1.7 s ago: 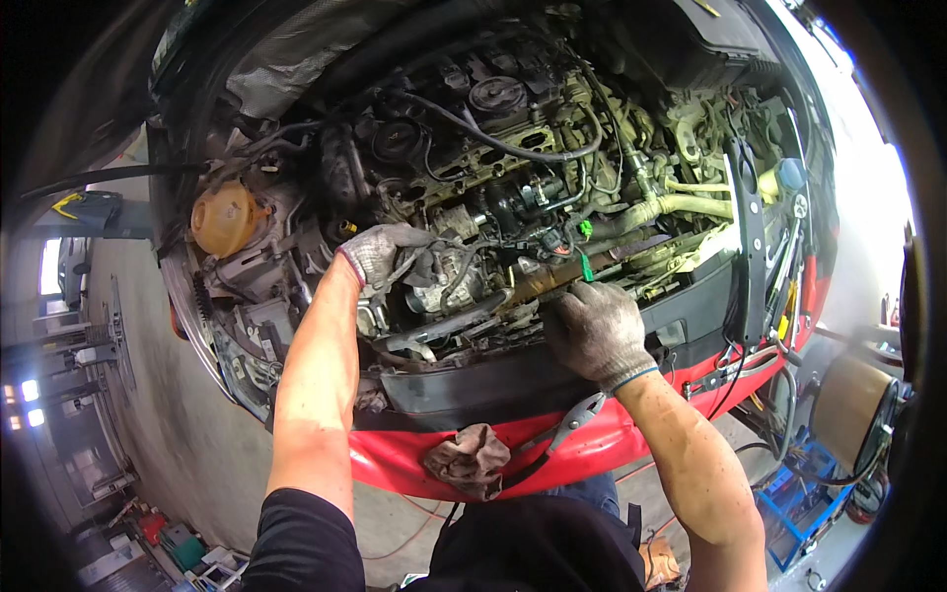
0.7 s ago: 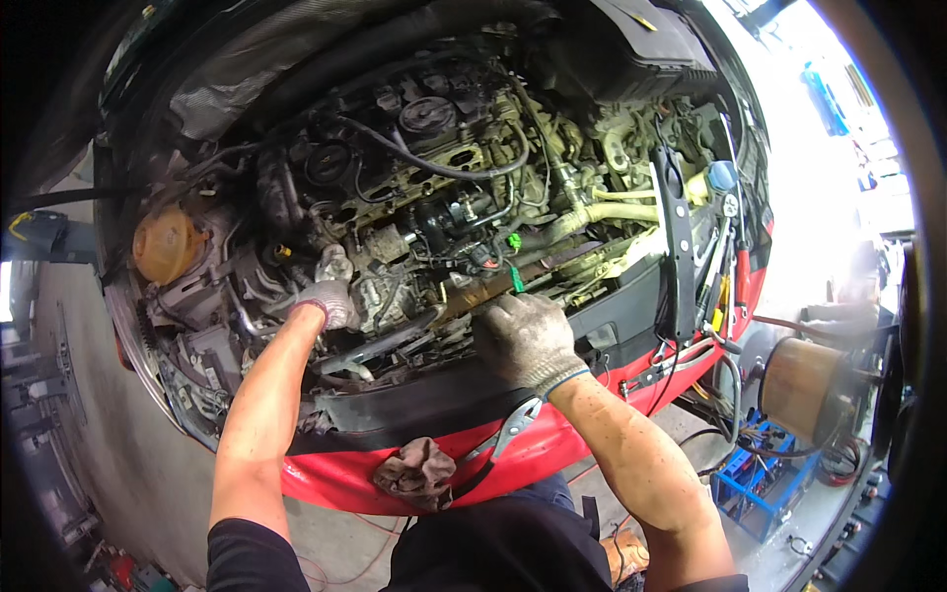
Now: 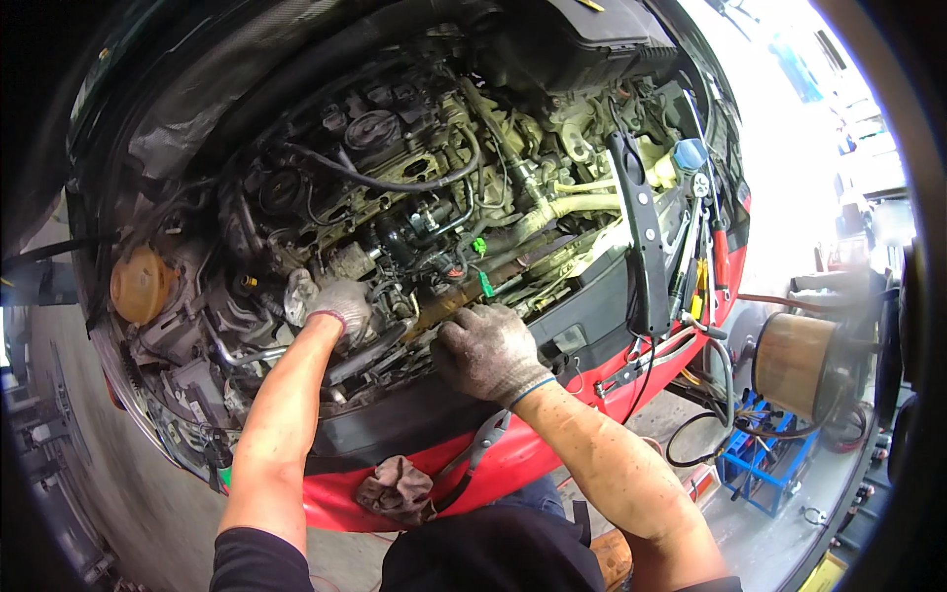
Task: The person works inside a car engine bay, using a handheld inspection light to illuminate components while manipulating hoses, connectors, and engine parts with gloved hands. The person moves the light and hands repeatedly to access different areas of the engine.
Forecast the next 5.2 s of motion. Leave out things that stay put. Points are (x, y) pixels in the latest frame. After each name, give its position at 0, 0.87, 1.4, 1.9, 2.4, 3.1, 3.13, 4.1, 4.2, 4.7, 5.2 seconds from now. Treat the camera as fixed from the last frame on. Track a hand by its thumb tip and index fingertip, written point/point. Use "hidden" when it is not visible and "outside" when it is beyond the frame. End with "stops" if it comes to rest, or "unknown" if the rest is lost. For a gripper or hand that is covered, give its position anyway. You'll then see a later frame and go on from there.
dirty beige rag: (397, 491) (397, 491) (397, 491) (397, 491) (397, 491) (387, 486) (376, 477) (405, 225) (403, 222) (418, 220) (421, 222)
left hand: (361, 310)/(360, 299) (329, 373)/(320, 359) (327, 363)/(326, 359) (319, 357)/(318, 350) (325, 353)/(318, 345) (360, 472)/(361, 451) (349, 468)/(354, 447) (388, 183)/(380, 199) (386, 180)/(389, 195) (406, 185)/(401, 192) (403, 219)/(391, 182)
right hand: (441, 350)/(453, 343) (438, 348)/(451, 338) (443, 337)/(453, 329) (426, 375)/(432, 352) (497, 529)/(495, 517) (480, 495)/(476, 474) (483, 492)/(479, 472) (547, 407)/(545, 382) (543, 408)/(541, 383) (535, 411)/(531, 391) (534, 417)/(531, 392)

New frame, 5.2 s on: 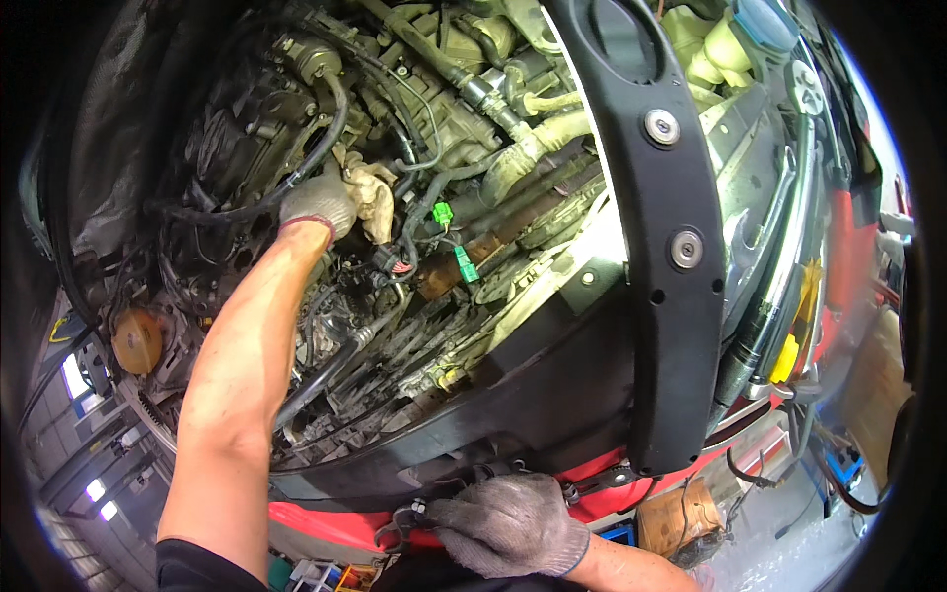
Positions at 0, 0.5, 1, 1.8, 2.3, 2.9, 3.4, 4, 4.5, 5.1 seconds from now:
dirty beige rag: (370, 194) (374, 192) (379, 192) (374, 190) (348, 251) (304, 344) (268, 536) (316, 507) stops
black LED inspection light: (666, 204) (666, 204) (666, 204) (666, 204) (666, 204) (666, 204) (649, 198) (293, 476) outside (456, 581)
left hand: (346, 197)/(326, 153) (358, 199)/(333, 151) (355, 190)/(333, 149) (336, 155)/(327, 153) (305, 245)/(315, 220) (248, 360)/(253, 308) (266, 546)/(260, 520) (278, 536)/(264, 516) outside outside/(485, 579)
right hand: (446, 527)/(432, 506) (442, 527)/(433, 505) (450, 531)/(434, 505) (445, 531)/(438, 505) (447, 523)/(442, 504) (457, 519)/(453, 499) (629, 378)/(712, 290) (449, 581)/(469, 564) outside (594, 550)/(601, 539)

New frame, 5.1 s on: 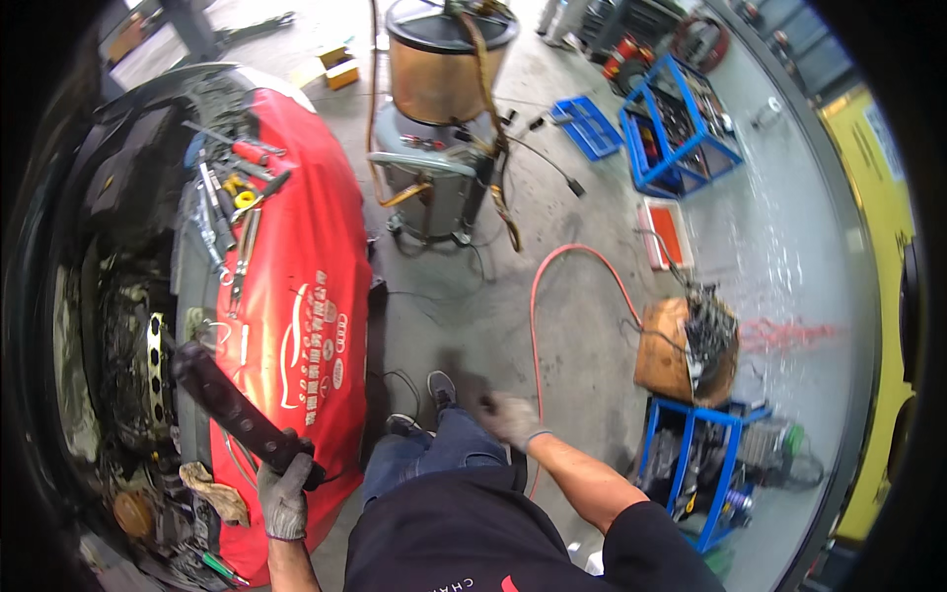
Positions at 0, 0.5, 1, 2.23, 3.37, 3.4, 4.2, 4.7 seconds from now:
black LED inspection light: (244, 414) (362, 384) (414, 404) (372, 565) (210, 509) (210, 510) (217, 470) (229, 472)
blue aerosol spray can: hidden (741, 498) (741, 498) (742, 434) (160, 322) (163, 323) (179, 329) (177, 332)
left hand: (304, 455)/(293, 434) (352, 445)/(346, 441) (355, 464)/(356, 451) (432, 577)/(410, 574) (262, 495)/(263, 499) (260, 493)/(263, 496) (264, 446)/(270, 462) (281, 447)/(287, 465)
right hand: (487, 417)/(492, 408) (535, 531)/(535, 536) (619, 524)/(618, 523) (744, 428)/(748, 404) (172, 324)/(146, 328) (174, 325)/(149, 328) (190, 331)/(164, 334) (188, 335)/(161, 336)

